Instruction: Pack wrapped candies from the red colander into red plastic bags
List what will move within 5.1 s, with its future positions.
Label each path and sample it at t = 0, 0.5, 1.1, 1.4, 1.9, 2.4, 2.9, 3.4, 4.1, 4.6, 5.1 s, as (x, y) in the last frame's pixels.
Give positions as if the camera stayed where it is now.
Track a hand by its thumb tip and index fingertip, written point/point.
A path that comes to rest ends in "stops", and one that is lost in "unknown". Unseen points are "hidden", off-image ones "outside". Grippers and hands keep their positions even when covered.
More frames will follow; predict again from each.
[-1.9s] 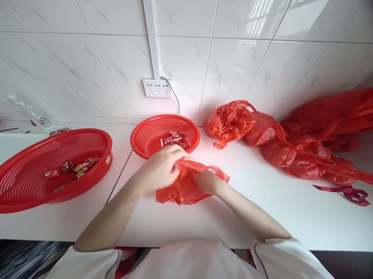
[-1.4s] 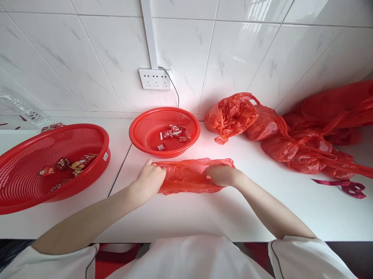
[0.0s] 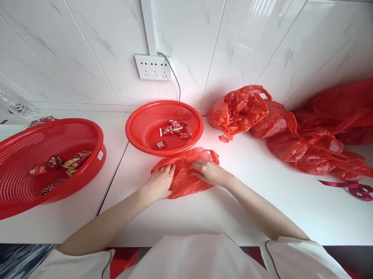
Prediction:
red plastic bag: (185, 174) (186, 179) (185, 180) (176, 176) (164, 172) stops
red plastic colander: (165, 129) (165, 129) (165, 129) (165, 129) (169, 126) (174, 121) (166, 122) (152, 118) (142, 113) (179, 121) (168, 122)
small red and white candy: hidden hidden hidden hidden hidden hidden (177, 133) (173, 142) (182, 172) stops
red candy packet with white edges: hidden hidden hidden hidden (169, 124) (175, 143) (168, 148) (159, 144) (157, 141) (175, 149) (182, 139)
large red candy packet: hidden hidden hidden hidden hidden hidden hidden (170, 132) (165, 128) (189, 136) (174, 137)
left hand: (170, 192)/(175, 168) (177, 178)/(170, 183) (167, 176)/(167, 175) (152, 147)/(158, 154) (157, 154)/(156, 152) (158, 157)/(158, 153) (154, 154)/(154, 149) (148, 152)/(146, 147) (145, 151)/(143, 145) (163, 160)/(163, 152) (158, 157)/(158, 152)
right hand: (196, 173)/(191, 170) (203, 172)/(198, 177) (194, 178)/(188, 166) (194, 160)/(190, 160) (196, 134)/(191, 135) (191, 142)/(189, 136) (182, 130)/(178, 132) (175, 144)/(172, 143) (185, 172)/(190, 173) (178, 152)/(170, 144) (179, 138)/(176, 135)

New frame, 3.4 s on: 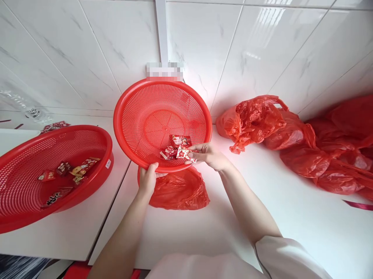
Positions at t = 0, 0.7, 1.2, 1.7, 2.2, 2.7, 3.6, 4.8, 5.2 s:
red plastic colander: (163, 126) (153, 121) (191, 130) (178, 130) (176, 129) (167, 127) (167, 122) (153, 120) (156, 118)
small red and white candy: (185, 154) (193, 184) stops
red candy packet with white edges: (169, 153) (166, 150) (185, 159) (194, 150) (197, 144) (188, 146) (180, 179) stops
small red and white candy: hidden hidden hidden hidden hidden hidden (179, 154) (194, 142) (186, 144)
large red candy packet: (181, 141) (176, 137) (201, 147) (185, 147) (184, 145) (178, 143) (184, 139) (173, 138) (175, 137)
left hand: (158, 162)/(156, 156) (155, 162)/(153, 154) (174, 172)/(174, 163) (169, 168)/(168, 162) (167, 167)/(167, 161) (161, 164)/(161, 159) (167, 168)/(164, 159) (160, 162)/(155, 155) (161, 163)/(158, 156)
right hand: (188, 157)/(184, 154) (195, 184)/(202, 187) (189, 163)/(181, 154) (193, 150)/(189, 146) (205, 134)/(189, 139) (195, 152)/(193, 138) (190, 161)/(185, 158) (194, 144)/(193, 138) (193, 145)/(195, 146)

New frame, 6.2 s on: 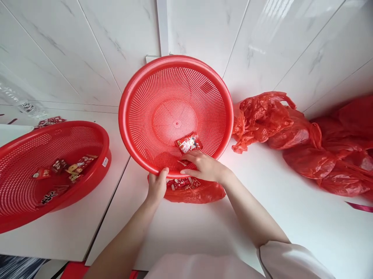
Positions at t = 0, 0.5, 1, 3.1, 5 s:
red plastic colander: (176, 118) (162, 117) (156, 116) hidden hidden
red plastic colander: (52, 173) (52, 173) (52, 173) (52, 173) (83, 201)
red and white wrapped candy: (185, 161) (192, 149) (200, 145) hidden hidden
large red candy packet: (189, 143) (179, 142) (176, 140) (188, 159) (180, 169)
left hand: (167, 167)/(166, 164) (162, 163)/(160, 159) (159, 162)/(157, 158) unknown
right hand: (183, 172)/(180, 161) (192, 149)/(188, 148) (200, 142)/(195, 136) (185, 186)/(177, 161) (105, 186)/(103, 178)

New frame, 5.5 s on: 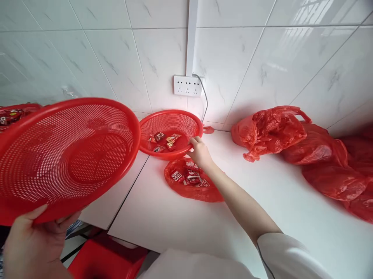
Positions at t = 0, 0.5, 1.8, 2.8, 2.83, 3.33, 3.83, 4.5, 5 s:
red plastic bag: (192, 181) (192, 181) (205, 175) (206, 178) (206, 178) (206, 170) (211, 172) (212, 183) (205, 177)
red plastic colander: hidden (90, 162) (97, 154) stops
red candy packet with white edges: (193, 178) (193, 178) (200, 177) (200, 182) (200, 182) hidden hidden hidden hidden
small red and white candy: (177, 176) (177, 176) (182, 179) (187, 184) (187, 184) hidden hidden hidden hidden
large red candy packet: (192, 165) (192, 165) (199, 167) (201, 169) (201, 169) (202, 172) (194, 175) hidden hidden
right hand: (188, 150)/(188, 147) (192, 152)/(193, 140) (239, 168)/(235, 158) unknown

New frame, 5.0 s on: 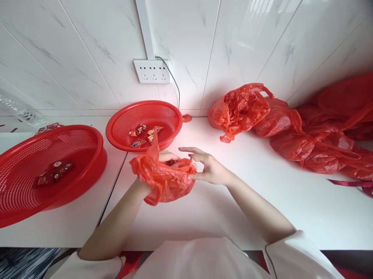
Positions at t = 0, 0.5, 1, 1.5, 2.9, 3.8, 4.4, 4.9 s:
red plastic bag: (168, 178) (179, 169) (175, 175) (178, 175) (173, 172) (176, 165) (169, 165) (164, 156)
right hand: (189, 177)/(195, 172) (196, 153)/(193, 155) (185, 161)/(181, 157) (192, 142)/(189, 148) (194, 154)/(180, 150) (203, 149)/(203, 146) (187, 162)/(182, 142) (182, 161)/(181, 132)

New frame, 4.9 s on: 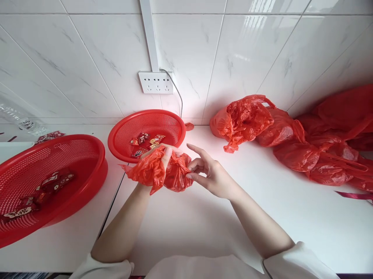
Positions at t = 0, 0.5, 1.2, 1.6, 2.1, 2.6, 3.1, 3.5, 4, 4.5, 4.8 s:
red plastic bag: (172, 170) (187, 172) (183, 170) (190, 174) (193, 171) (201, 165) (201, 175) (268, 175) outside stops
crumpled red plastic bag: (248, 119) (248, 119) (248, 119) (248, 119) (248, 119) (248, 119) (248, 119) (248, 119) (248, 119) (245, 118) (237, 126)
left hand: (173, 148)/(179, 153) (187, 157)/(191, 159) (191, 159)/(190, 162) (198, 165)/(191, 170) (188, 163)/(198, 154) (181, 152)/(179, 154) (187, 152)/(182, 145) (182, 159)/(180, 153) (175, 160)/(176, 156) (179, 162)/(179, 159) (184, 165)/(184, 163)
right hand: (190, 176)/(188, 145) (198, 165)/(197, 166) (195, 173)/(198, 172) (197, 166)/(197, 162) (218, 148)/(226, 165) (236, 141)/(249, 158) (202, 179)/(198, 173) (272, 175)/(267, 175) (287, 160)/(282, 159) (240, 117)/(246, 111) (241, 112)/(242, 120)

